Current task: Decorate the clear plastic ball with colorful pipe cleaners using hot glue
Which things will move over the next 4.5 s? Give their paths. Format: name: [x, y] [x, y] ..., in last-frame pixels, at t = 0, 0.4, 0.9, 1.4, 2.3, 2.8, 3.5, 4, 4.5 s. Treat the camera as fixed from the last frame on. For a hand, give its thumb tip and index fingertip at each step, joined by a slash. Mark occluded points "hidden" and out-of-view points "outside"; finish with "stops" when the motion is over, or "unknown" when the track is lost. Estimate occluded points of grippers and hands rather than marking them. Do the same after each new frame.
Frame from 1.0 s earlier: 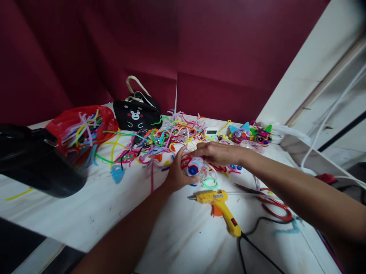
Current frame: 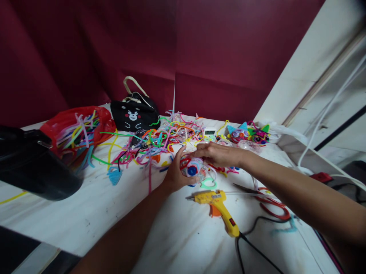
light purple pipe cleaner: hidden hidden [194, 155] [194, 155] [193, 152] [194, 152] [193, 150] stops
left hand: [198, 180]/[185, 148] [196, 179]/[186, 148] [197, 179]/[185, 147] [196, 175]/[192, 153] [193, 170]/[188, 150] [193, 171]/[188, 151] [190, 166]/[185, 148] stops
right hand: [204, 160]/[189, 162] [204, 160]/[188, 161] [207, 161]/[191, 158] [204, 160]/[195, 155] [202, 155]/[191, 156] [202, 156]/[191, 156] [204, 155]/[193, 153] [202, 155]/[200, 155] [202, 160]/[205, 148]

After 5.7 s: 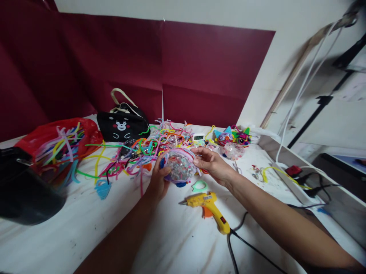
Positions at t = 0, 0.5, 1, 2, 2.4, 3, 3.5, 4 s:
clear plastic ball decorated with pipe cleaners: [179, 166] [180, 166] [182, 168] [193, 171] [194, 171] [194, 175] [194, 180] [195, 180]
light purple pipe cleaner: [183, 152] [184, 153] [184, 152] [193, 155] [194, 155] [195, 162] [196, 167] [196, 167]
left hand: [171, 168]/[168, 152] [171, 168]/[168, 153] [174, 169]/[170, 152] [187, 187]/[177, 152] [190, 185]/[181, 154] [191, 182]/[190, 158] [195, 189]/[194, 164] [194, 189]/[195, 167]
right hand: [192, 163]/[192, 153] [193, 166]/[193, 152] [194, 162]/[190, 154] [208, 167]/[200, 155] [208, 168]/[198, 155] [203, 167]/[196, 159] [198, 169]/[196, 165] [197, 170]/[197, 168]

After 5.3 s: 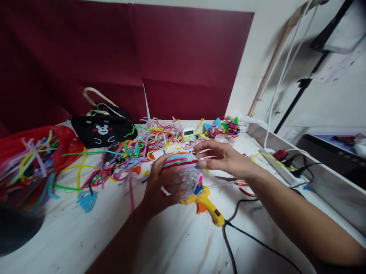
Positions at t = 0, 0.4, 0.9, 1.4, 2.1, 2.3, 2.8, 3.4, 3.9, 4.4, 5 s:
clear plastic ball decorated with pipe cleaners: [182, 175] [182, 174] [182, 175] [180, 175] [178, 177] [177, 175] [176, 176] [182, 179] [185, 179] [187, 182] [186, 177]
light purple pipe cleaner: [186, 167] [191, 173] [187, 166] [181, 160] [178, 154] [183, 149] [183, 152] [184, 156] [188, 161] [190, 167] [190, 170]
left hand: [184, 189]/[180, 169] [185, 192]/[186, 179] [184, 189]/[179, 170] [179, 186]/[172, 164] [164, 181]/[161, 159] [158, 175]/[159, 156] [150, 172]/[159, 154] [164, 179]/[167, 158] [173, 185]/[172, 161] [188, 193]/[183, 163] [190, 192]/[179, 160]
right hand: [199, 166]/[195, 152] [206, 176]/[202, 170] [199, 162]/[195, 164] [190, 155]/[191, 162] [189, 151]/[187, 158] [197, 148]/[196, 153] [197, 164]/[195, 160] [201, 168]/[196, 162] [201, 171]/[196, 157] [200, 167]/[195, 166] [203, 168]/[199, 167]

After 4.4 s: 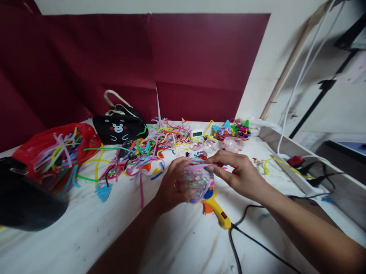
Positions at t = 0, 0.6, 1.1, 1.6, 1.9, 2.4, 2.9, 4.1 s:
clear plastic ball decorated with pipe cleaners: [196, 180] [194, 176] [194, 176] [193, 174] [192, 173] [190, 174] [191, 175] [185, 173]
light purple pipe cleaner: [199, 167] [198, 169] [199, 171] [194, 173] [194, 173] [198, 183] [198, 179] [185, 165]
left hand: [195, 191]/[192, 162] [197, 191]/[188, 159] [197, 192]/[191, 160] [196, 189]/[183, 157] [196, 188]/[180, 156] [198, 189]/[189, 159] [196, 188]/[188, 159] [188, 181]/[176, 153]
right hand: [209, 167]/[204, 166] [212, 168]/[207, 167] [214, 169]/[210, 169] [204, 182]/[206, 157] [194, 187]/[200, 157] [196, 187]/[198, 185] [201, 181]/[201, 183] [191, 166]/[195, 169]

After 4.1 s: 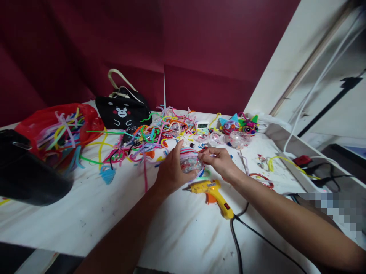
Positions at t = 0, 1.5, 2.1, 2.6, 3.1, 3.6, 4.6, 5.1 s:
clear plastic ball decorated with pipe cleaners: [190, 162] [188, 166] [188, 166] [189, 165] [188, 161] [187, 156] [185, 155] [183, 153]
light purple pipe cleaner: [192, 155] [189, 153] [194, 150] [194, 153] [191, 148] [191, 142] [185, 143] [182, 141]
left hand: [193, 170]/[183, 142] [184, 158]/[186, 152] [185, 158]/[186, 147] [185, 157]/[185, 147] [182, 152]/[182, 145] [180, 148]/[182, 142] [178, 147]/[180, 140] [175, 146]/[175, 139]
right hand: [198, 156]/[201, 160] [197, 154]/[203, 156] [197, 148]/[204, 152] [199, 167]/[205, 155] [196, 163]/[204, 147] [194, 159]/[203, 144] [219, 205]/[222, 203] [220, 204]/[225, 206]

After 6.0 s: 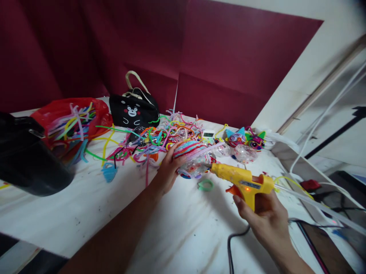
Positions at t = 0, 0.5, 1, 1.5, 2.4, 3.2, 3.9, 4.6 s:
clear plastic ball decorated with pipe cleaners: [192, 160] [196, 163] [199, 167] [199, 168] [200, 168] [201, 169] [201, 169] [207, 168]
yellow hot glue gun: [243, 182] [242, 186] [238, 187] [235, 188] [234, 191] [231, 193] [235, 192] [242, 190]
light purple pipe cleaner: [194, 153] [200, 156] [202, 160] [202, 161] [203, 160] [203, 161] [203, 160] [210, 157]
left hand: [187, 157]/[183, 142] [192, 160]/[188, 146] [196, 162]/[192, 148] [197, 162]/[193, 150] [197, 162]/[194, 149] [197, 163]/[194, 150] [197, 162]/[194, 150] [204, 158]/[200, 147]
right hand: [233, 197]/[244, 185] [232, 199]/[237, 187] [229, 202]/[233, 191] [233, 205]/[237, 191] [235, 207]/[235, 195] [231, 210]/[236, 194] [235, 207]/[236, 195] [239, 204]/[246, 190]

